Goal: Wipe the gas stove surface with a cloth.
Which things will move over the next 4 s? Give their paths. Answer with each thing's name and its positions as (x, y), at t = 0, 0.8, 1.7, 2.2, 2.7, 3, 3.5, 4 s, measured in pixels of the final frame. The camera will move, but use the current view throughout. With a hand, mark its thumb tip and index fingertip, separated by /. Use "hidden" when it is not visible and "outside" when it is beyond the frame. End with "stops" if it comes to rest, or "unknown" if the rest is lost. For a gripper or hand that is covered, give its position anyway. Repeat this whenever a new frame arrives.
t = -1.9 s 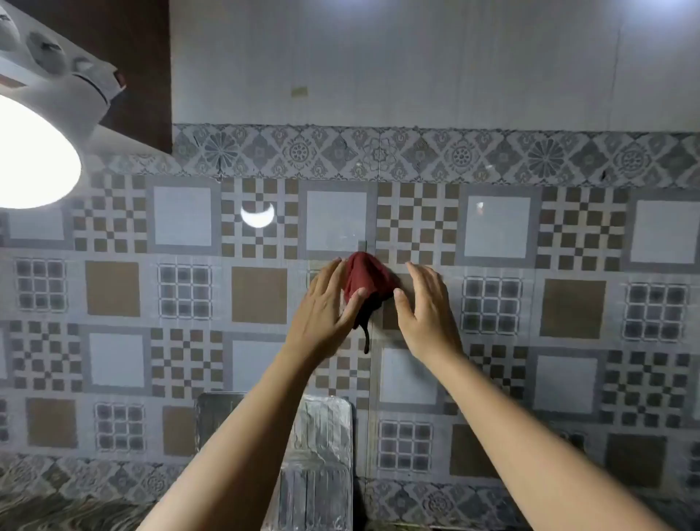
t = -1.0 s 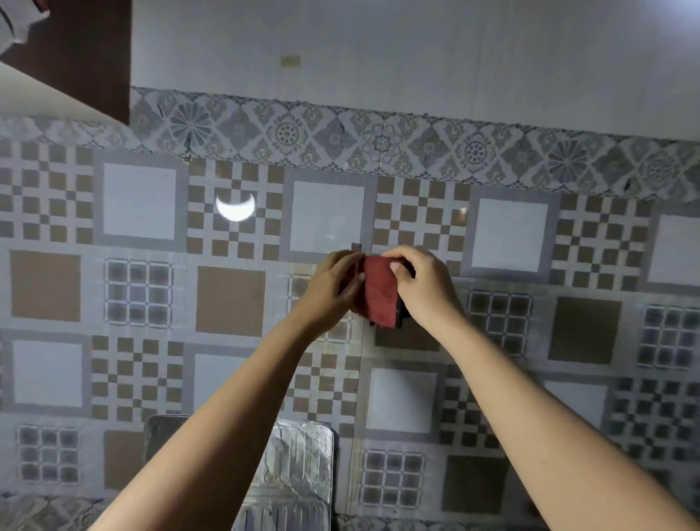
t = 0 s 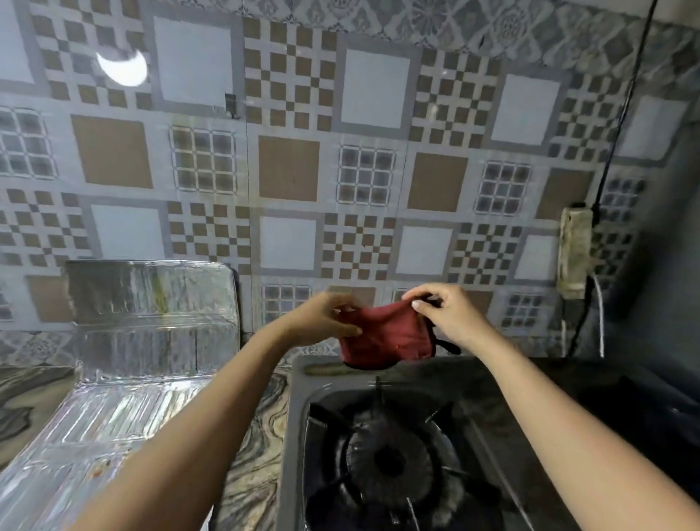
red cloth with black trim: (386, 334) (341, 343) (329, 366) (318, 375) (301, 370) (304, 374) (325, 374) (382, 374)
left hand: (359, 327)/(369, 312) (307, 341)/(319, 328) (298, 393)/(292, 374) (298, 397)/(296, 373) (296, 398)/(294, 377) (297, 399)/(296, 376) (299, 384)/(296, 370) (343, 367)/(334, 353)
right hand: (411, 301)/(398, 297) (365, 325)/(357, 324) (334, 371)/(306, 350) (310, 374)/(286, 357) (289, 358)/(278, 351) (289, 347)/(290, 351) (306, 347)/(305, 351) (364, 348)/(359, 352)

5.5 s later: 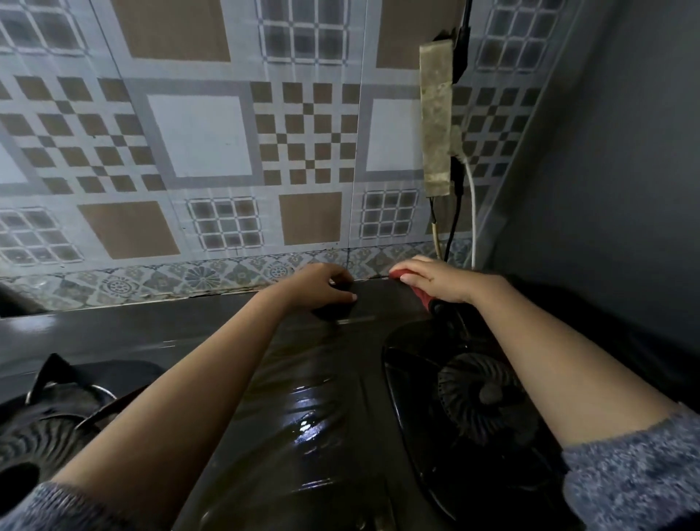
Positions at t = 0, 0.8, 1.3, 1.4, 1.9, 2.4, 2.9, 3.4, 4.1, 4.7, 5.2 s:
red cloth with black trim: (419, 287) (469, 279) (458, 290) (457, 291) (425, 302) (365, 308) (305, 323) (258, 337) (227, 347) (282, 345) (327, 362)
left hand: (356, 297)/(353, 282) (390, 288)/(385, 275) (386, 289)/(382, 275) (376, 290)/(375, 275) (319, 306)/(318, 283) (245, 335)/(251, 291) (198, 353)/(212, 302) (195, 354)/(210, 303) (184, 357)/(193, 310) (199, 363)/(229, 326) (229, 415)/(263, 347)
right hand: (398, 276)/(386, 272) (461, 268)/(457, 251) (449, 286)/(441, 263) (451, 289)/(444, 269) (420, 301)/(406, 286) (363, 308)/(352, 290) (304, 318)/(306, 302) (253, 334)/(257, 314) (225, 349)/(206, 328) (277, 348)/(278, 320) (323, 364)/(346, 333)

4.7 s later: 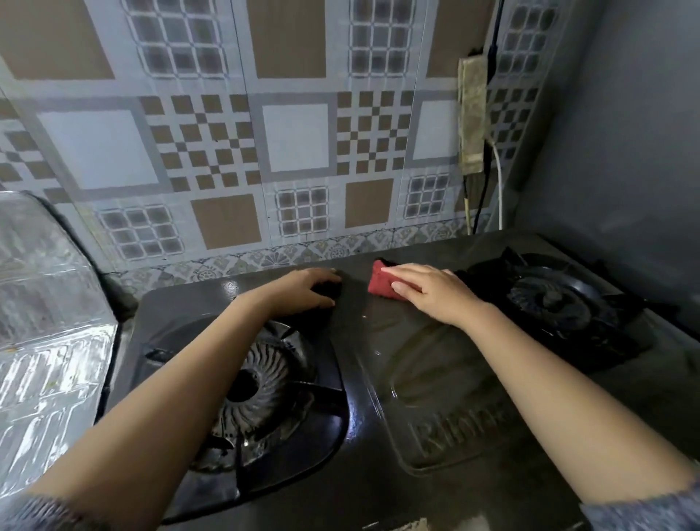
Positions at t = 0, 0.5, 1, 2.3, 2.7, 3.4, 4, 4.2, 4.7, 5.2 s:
red cloth with black trim: (394, 282) (430, 290) (430, 309) (395, 335) (437, 309) (437, 357) (445, 358) (411, 368) (434, 440) (489, 349)
left hand: (332, 303)/(343, 278) (375, 328)/(378, 287) (372, 353)/(367, 313) (373, 363)/(349, 318) (369, 359)/(352, 318) (369, 363)/(355, 329) (369, 368)/(368, 324) (369, 369)/(367, 323) (396, 360)/(391, 327) (427, 345)/(424, 309)
right hand: (394, 282)/(384, 267) (432, 288)/(439, 269) (431, 306)/(433, 285) (402, 334)/(376, 322) (442, 310)/(436, 289) (445, 360)/(424, 334) (448, 360)/(442, 330) (414, 372)/(403, 344) (447, 439)/(418, 407) (497, 353)/(489, 325)

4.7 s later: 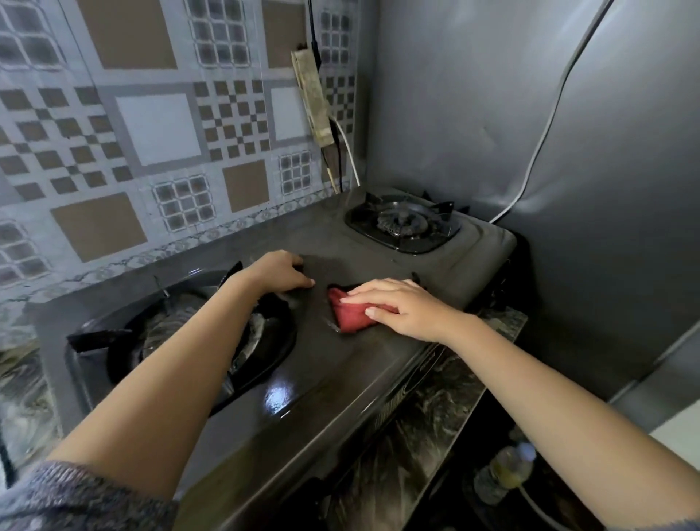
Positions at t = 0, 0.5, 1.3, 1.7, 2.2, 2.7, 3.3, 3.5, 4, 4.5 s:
red cloth with black trim: (358, 311) (375, 255) (395, 275) (353, 249) (338, 236) (385, 265) (371, 317) (376, 336) (425, 272) (473, 242)
left hand: (315, 279)/(304, 263) (334, 266)/(324, 245) (340, 280)/(332, 257) (340, 280)/(332, 256) (338, 281)/(322, 255) (338, 290)/(323, 264) (337, 290)/(322, 264) (341, 282)/(325, 260) (359, 260)/(339, 251) (363, 249)/(343, 248)
right hand: (365, 306)/(341, 295) (380, 253)/(370, 240) (400, 272)/(393, 254) (358, 247)/(350, 233) (344, 234)/(340, 222) (391, 264)/(386, 247) (379, 317)/(362, 299) (384, 333)/(365, 319) (437, 268)/(418, 260) (482, 236)/(462, 233)

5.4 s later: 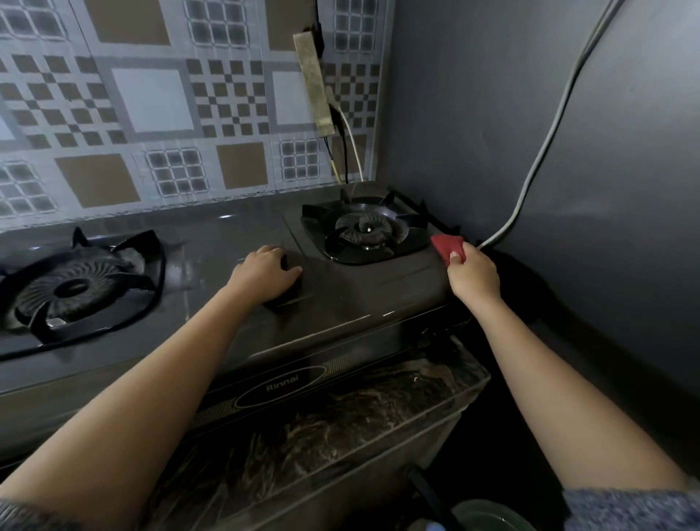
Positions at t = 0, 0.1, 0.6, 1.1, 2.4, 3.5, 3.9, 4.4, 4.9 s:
red cloth with black trim: (450, 250) (449, 259) (442, 267) (376, 285) (213, 290) (45, 371) outside outside outside
left hand: (301, 266)/(284, 248) (298, 270)/(281, 252) (280, 285)/(261, 264) (269, 378)/(244, 284) (77, 432)/outside outside outside outside outside
right hand: (456, 253)/(458, 252) (452, 259)/(464, 244) (444, 260)/(440, 240) (376, 277)/(370, 262) (200, 284)/(187, 269) (36, 387)/(29, 360) outside outside outside

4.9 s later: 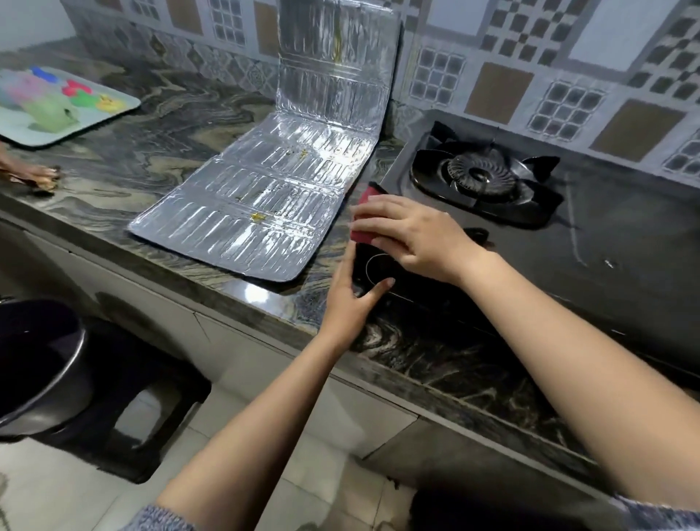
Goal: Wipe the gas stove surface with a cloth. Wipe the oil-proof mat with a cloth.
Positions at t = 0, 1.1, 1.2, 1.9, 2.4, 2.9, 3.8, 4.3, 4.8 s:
red cloth with black trim: (370, 217) (592, 291) (553, 260) (302, 144) (320, 201) (312, 193) (257, 173) (207, 169) (305, 203)
left hand: (393, 278)/(356, 233) (353, 273)/(353, 235) (334, 257)/(325, 226) (159, 206)/(152, 200) (167, 204)/(172, 183) (169, 204)/(172, 182) stops
right hand: (372, 241)/(353, 229) (588, 294)/(602, 256) (543, 264)/(558, 223) (301, 142)/(304, 123) (317, 199)/(325, 187) (300, 191)/(310, 183) (245, 173)/(255, 164) (200, 173)/(200, 162) (297, 207)/(304, 197)

